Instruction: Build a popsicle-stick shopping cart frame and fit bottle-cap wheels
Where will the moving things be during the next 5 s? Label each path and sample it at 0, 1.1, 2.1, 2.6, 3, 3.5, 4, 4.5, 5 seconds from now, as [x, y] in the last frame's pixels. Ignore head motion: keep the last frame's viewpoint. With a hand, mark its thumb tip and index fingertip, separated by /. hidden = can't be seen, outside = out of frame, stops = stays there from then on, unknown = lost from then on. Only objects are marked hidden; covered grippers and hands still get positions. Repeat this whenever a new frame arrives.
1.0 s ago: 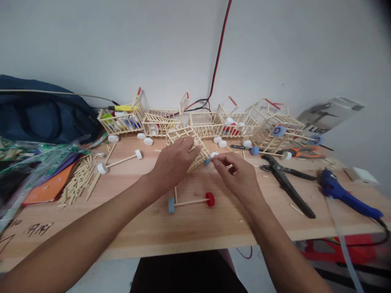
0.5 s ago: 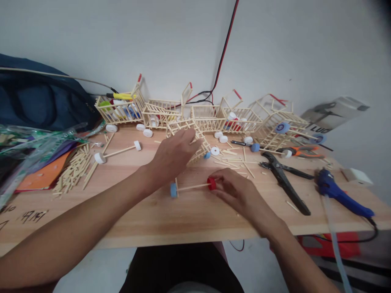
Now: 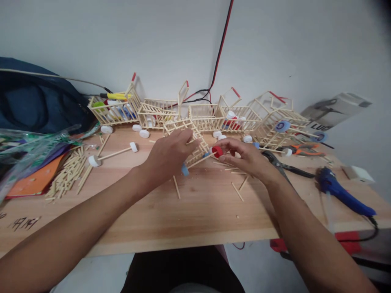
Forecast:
left hand: [191, 147]/[192, 145] [192, 146]/[191, 145] [184, 144]/[193, 145] [185, 144]/[194, 144] [185, 145]/[197, 143] [186, 145]/[196, 143] [189, 146]/[194, 144] [187, 146]/[195, 143] [184, 145]/[193, 145]

